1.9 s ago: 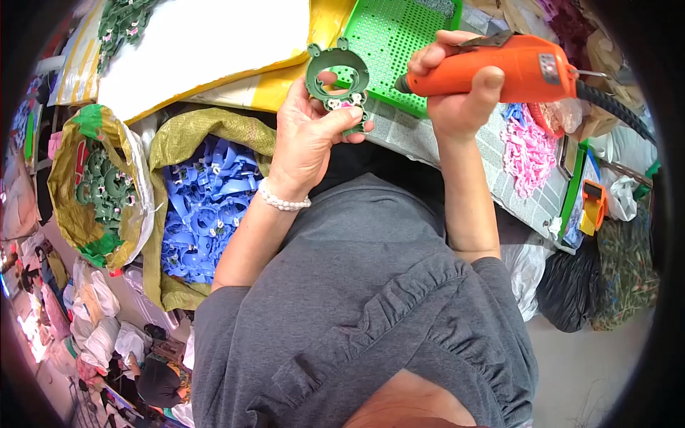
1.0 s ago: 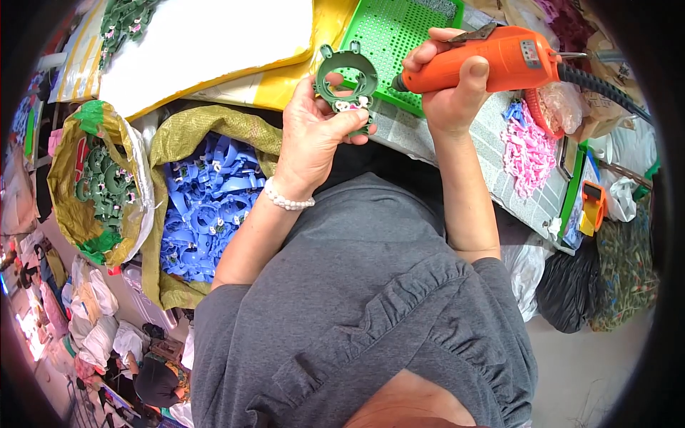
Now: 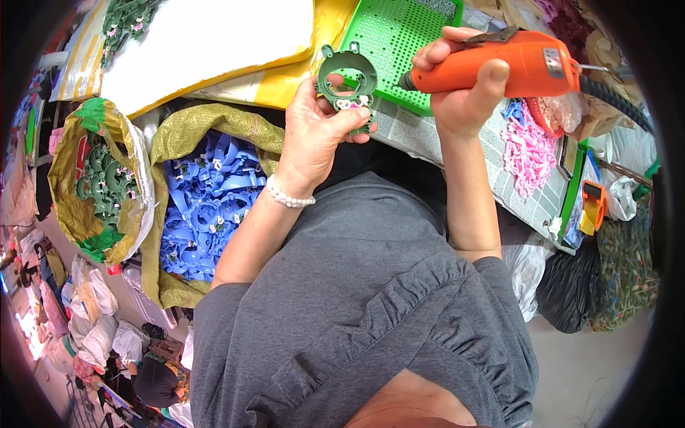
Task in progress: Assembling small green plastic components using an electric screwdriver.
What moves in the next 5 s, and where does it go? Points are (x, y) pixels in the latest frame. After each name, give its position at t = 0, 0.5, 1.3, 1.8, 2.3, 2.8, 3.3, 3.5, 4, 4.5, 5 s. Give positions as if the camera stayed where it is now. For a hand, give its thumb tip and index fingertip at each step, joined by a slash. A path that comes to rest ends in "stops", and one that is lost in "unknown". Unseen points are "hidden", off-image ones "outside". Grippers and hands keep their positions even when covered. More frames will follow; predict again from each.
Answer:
orange electric screwdriver: (497, 66) (529, 140) (507, 144) (543, 150) (521, 136) (519, 138) (533, 137) (515, 117) (512, 102) (507, 102) (504, 100)
green plastic rabbit-shaped shell: (348, 86) (368, 90) (368, 92) (369, 89) (364, 91) (367, 95) (350, 75) (283, 69) (59, 180) hidden hidden
left hand: (365, 108)/(345, 83) (383, 118)/(363, 86) (390, 119)/(367, 92) (390, 116)/(369, 89) (384, 116)/(364, 92) (387, 119)/(366, 94) (374, 104)/(351, 71) (303, 89)/(282, 63) (69, 173)/(62, 170) (116, 150)/(109, 157) (110, 154)/(106, 149)
right hand: (512, 77)/(445, 32) (585, 223)/(515, 67) (549, 213)/(457, 81) (583, 235)/(535, 77) (559, 215)/(488, 66) (555, 204)/(477, 73) (588, 205)/(522, 70) (565, 157)/(488, 58) (555, 136)/(480, 47) (549, 129)/(475, 50) (541, 123)/(470, 51)

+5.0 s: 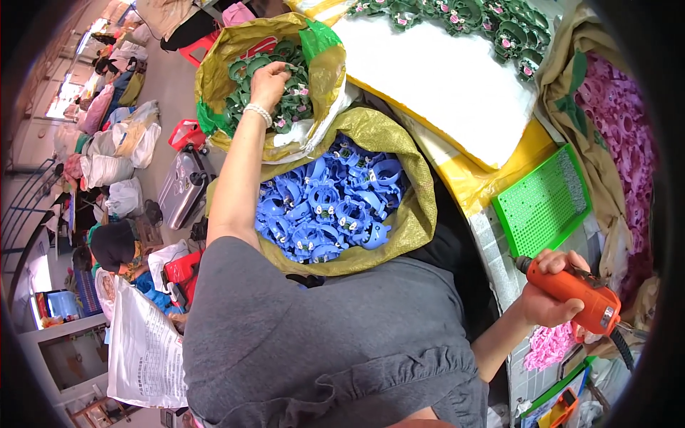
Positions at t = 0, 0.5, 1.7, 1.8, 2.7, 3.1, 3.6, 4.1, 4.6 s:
orange electric screwdriver: (572, 291) (571, 290) (571, 294) (571, 293) (562, 312) (554, 322) (544, 329) (544, 328) (550, 323)
left hand: (288, 73)/(288, 67) (278, 37)/(267, 38) (263, 43)/(259, 44) (261, 45)/(257, 46) (297, 56)/(309, 41) (299, 53)/(293, 34) (295, 59)/(295, 45) (290, 61)/(296, 42) (290, 59)/(287, 49)
right hand: (580, 316)/(576, 251) (579, 315)/(574, 252) (579, 309)/(573, 255) (579, 308)/(573, 255) (571, 328)/(568, 273) (566, 337)/(561, 282) (558, 345)/(554, 291) (557, 344)/(553, 291) (561, 340)/(558, 287)

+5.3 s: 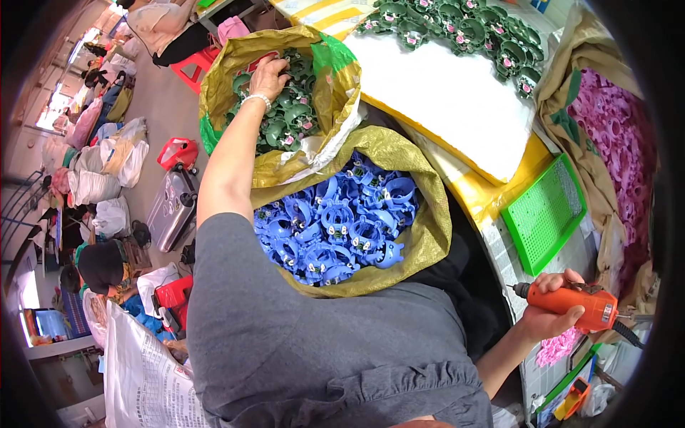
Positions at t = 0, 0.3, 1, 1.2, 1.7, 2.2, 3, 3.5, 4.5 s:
orange electric screwdriver: (570, 302) (578, 295) (593, 266) (594, 262) (592, 268) (587, 272) (580, 281) (580, 289) hidden
left hand: (287, 77)/(287, 66) (289, 78)/(287, 70) (280, 73)/(277, 66) (277, 71)/(273, 66) (274, 64)/(281, 53) (279, 66)/(281, 57) (296, 59)/(295, 54) (406, 41)/(384, 32) (409, 75)/(384, 58)
right hand: (582, 314)/(571, 270) (590, 308)/(578, 263) (608, 274)/(591, 238) (609, 269)/(592, 236) (607, 270)/(591, 241) (600, 273)/(586, 244) (592, 289)/(581, 253) (588, 298)/(577, 258) unknown

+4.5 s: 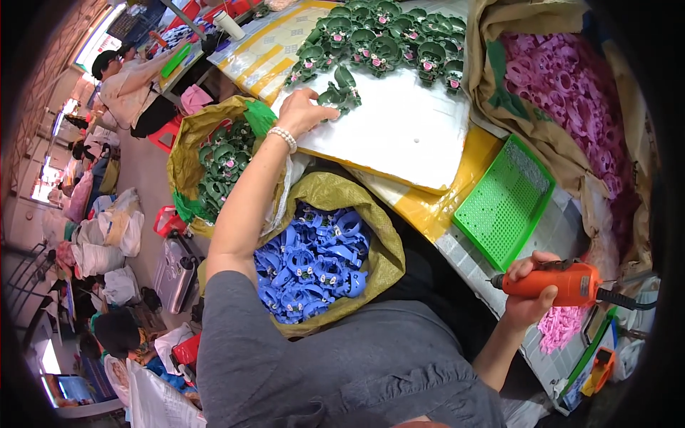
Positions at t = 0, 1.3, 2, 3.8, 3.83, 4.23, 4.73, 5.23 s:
orange electric screwdriver: hidden (551, 289) (580, 235) (552, 202) (552, 202) (551, 201) (552, 201) (558, 209)
green plastic rabbit-shaped shell: (347, 86) (369, 84) (440, 197) (447, 233) stops
left hand: (337, 114)/(316, 103) (367, 71)/(361, 76) (426, 185)/(448, 184) (453, 247)/(461, 228) (452, 248)/(461, 229) (455, 257)/(460, 228) (458, 258)/(459, 222) unknown

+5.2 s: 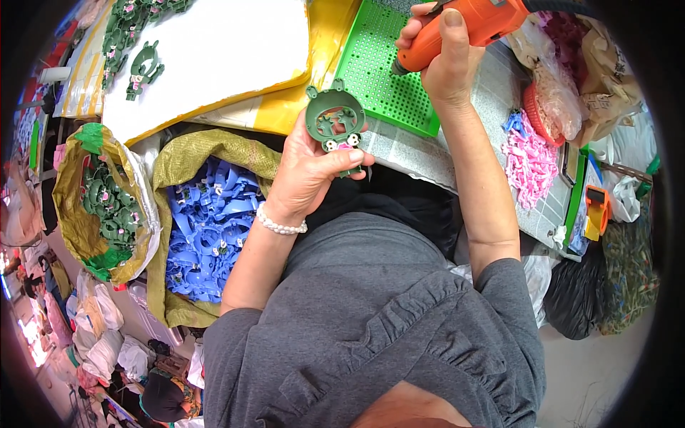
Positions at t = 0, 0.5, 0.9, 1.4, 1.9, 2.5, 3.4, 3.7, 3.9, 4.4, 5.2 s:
orange electric screwdriver: (477, 33) (496, 41) (509, 129) (497, 134) (496, 169) (488, 48) (475, 50) (494, 56) (533, 96) (489, 152) (478, 163)
green plastic rabbit-shaped shell: (336, 125) (337, 127) (340, 125) (345, 125) (343, 129) (342, 132) (351, 132) (352, 133) (359, 131) (365, 128) (363, 127)

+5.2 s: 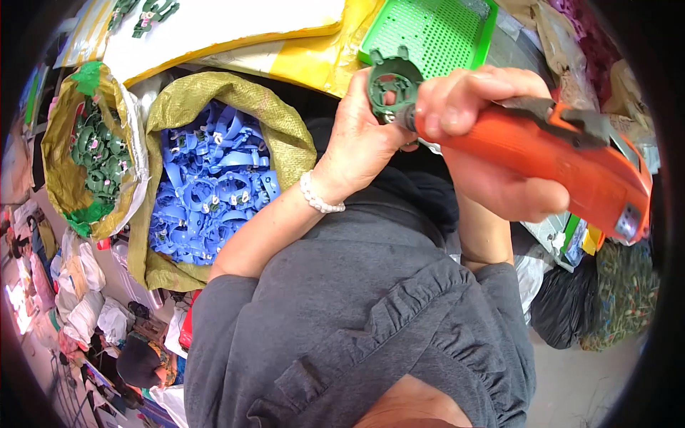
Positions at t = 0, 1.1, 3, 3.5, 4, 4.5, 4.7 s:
orange electric screwdriver: (537, 148) (549, 101) (528, 47) (525, 50) (522, 50) (552, 77) (583, 125)
green plastic rabbit-shaped shell: (395, 92) (73, 109) hidden hidden hidden hidden hidden
green plastic rabbit-shaped shell: (156, 12) (156, 12) (314, 55) (369, 72) (370, 78) (371, 85) (379, 85)
left hand: (425, 125)/(400, 81) (78, 96)/(77, 100) (319, 66)/(326, 41) (373, 103)/(373, 63) (379, 110)/(374, 68) (388, 112)/(371, 73) (397, 114)/(377, 75)
right hand: (573, 232)/(486, 77) (587, 129)/(522, 43) (525, 42)/(480, 14) (524, 45)/(477, 16) (520, 45)/(476, 21) (579, 96)/(509, 24) (621, 207)/(564, 51)

